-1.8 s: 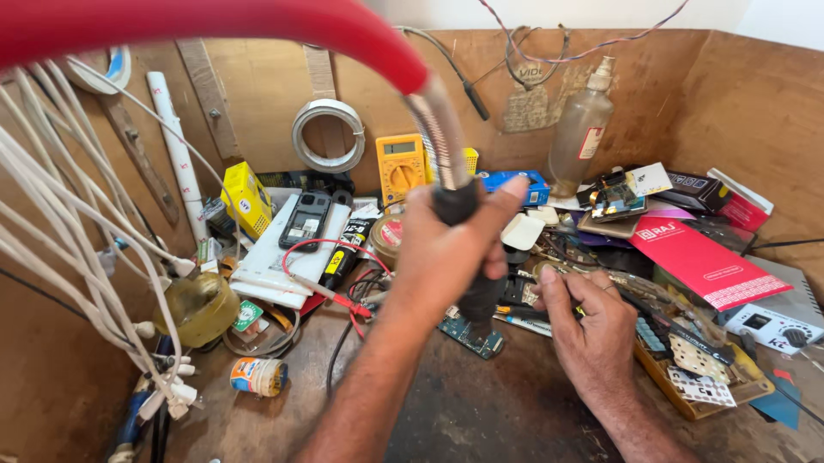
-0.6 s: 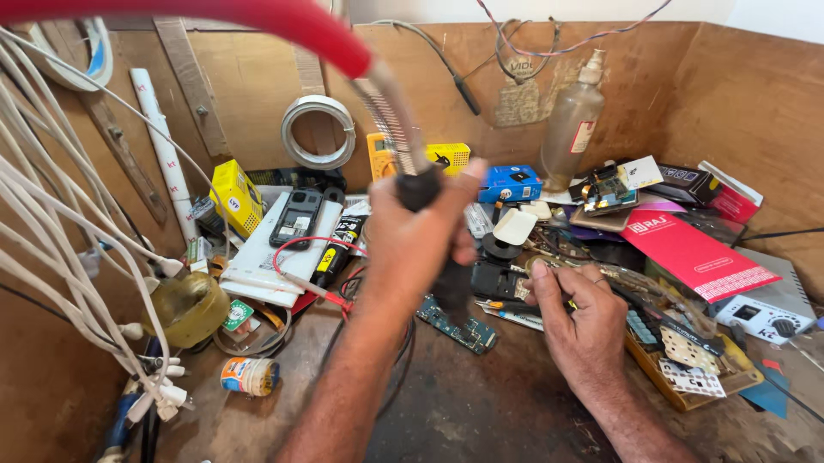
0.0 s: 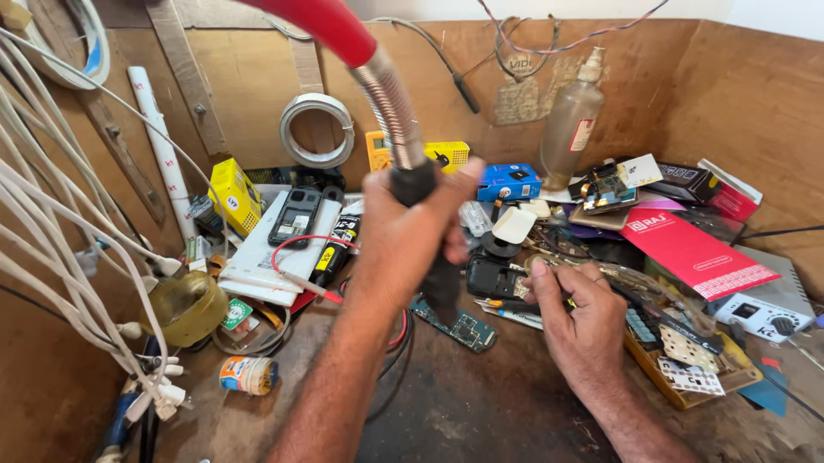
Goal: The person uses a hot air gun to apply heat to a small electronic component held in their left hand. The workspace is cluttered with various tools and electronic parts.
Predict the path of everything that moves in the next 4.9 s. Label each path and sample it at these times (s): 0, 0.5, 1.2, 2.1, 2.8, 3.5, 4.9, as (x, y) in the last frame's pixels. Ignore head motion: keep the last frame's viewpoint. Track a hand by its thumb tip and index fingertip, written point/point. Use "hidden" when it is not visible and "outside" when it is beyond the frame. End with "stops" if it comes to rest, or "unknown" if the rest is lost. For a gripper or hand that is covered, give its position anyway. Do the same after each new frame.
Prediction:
hot air gun with black handle and red hose: (413, 189) (430, 189) (405, 184) (443, 199) (444, 196) (424, 194) (434, 197)
left hand: (491, 168)/(469, 214) (486, 166)/(466, 213) (480, 157)/(464, 203) (506, 172)/(479, 219) (502, 163)/(478, 209) (483, 167)/(468, 214) (509, 178)/(476, 219)

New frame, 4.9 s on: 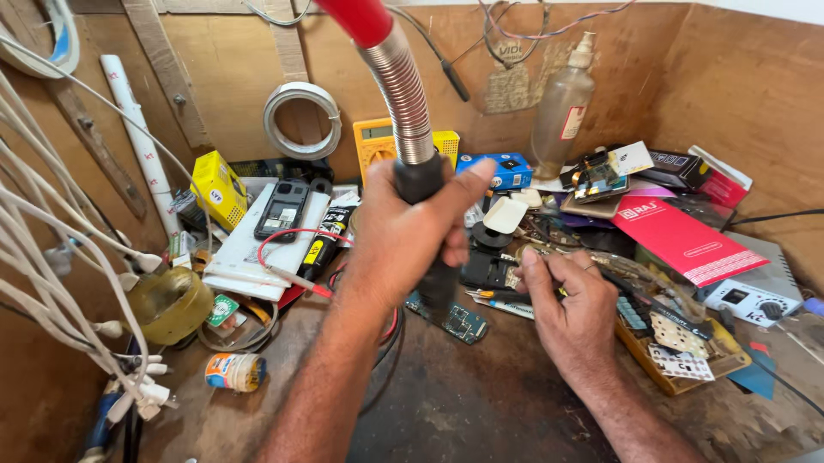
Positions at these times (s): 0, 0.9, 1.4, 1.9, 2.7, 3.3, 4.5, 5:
hot air gun with black handle and red hose: (420, 186) (424, 185) (430, 185) (432, 186) (418, 178) (427, 183) (421, 183) (402, 177)
left hand: (496, 165)/(464, 208) (492, 166)/(467, 210) (489, 165)/(463, 213) (500, 167)/(468, 211) (477, 149)/(458, 197) (471, 152)/(450, 195) (474, 153)/(455, 200) (477, 150)/(459, 202)

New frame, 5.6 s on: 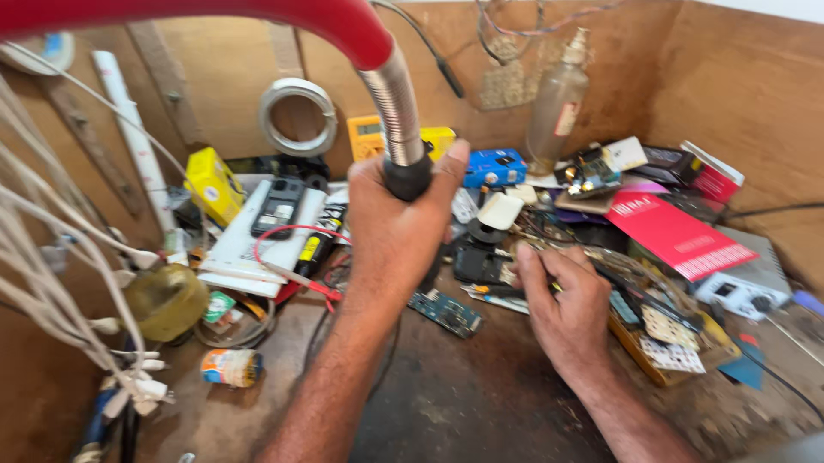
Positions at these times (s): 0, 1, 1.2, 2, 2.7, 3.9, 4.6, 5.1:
hot air gun with black handle and red hose: (408, 183) (436, 189) (432, 183) (440, 188) (431, 194) (372, 179) (428, 195) (413, 191)
left hand: (463, 153)/(450, 199) (491, 173)/(471, 219) (493, 173)/(465, 221) (491, 157)/(467, 208) (482, 162)/(464, 214) (424, 135)/(418, 189) (471, 154)/(455, 200) (478, 159)/(464, 207)
right hand: (523, 252)/(519, 263) (506, 265)/(522, 282) (506, 263)/(519, 280) (508, 262)/(516, 280) (511, 264)/(519, 277) (496, 275)/(499, 254) (524, 257)/(531, 255) (526, 258)/(533, 259)

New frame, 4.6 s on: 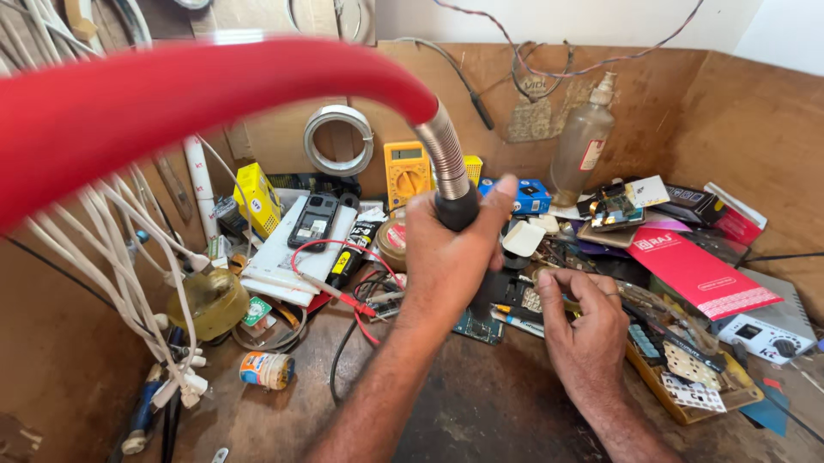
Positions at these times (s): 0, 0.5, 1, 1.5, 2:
hot air gun with black handle and red hose: (457, 213) (443, 209) (447, 208) (456, 210) (431, 203)
left hand: (500, 179)/(482, 220) (506, 184)/(490, 227) (507, 184)/(492, 230) (502, 182)/(485, 223) (483, 173)/(473, 221)

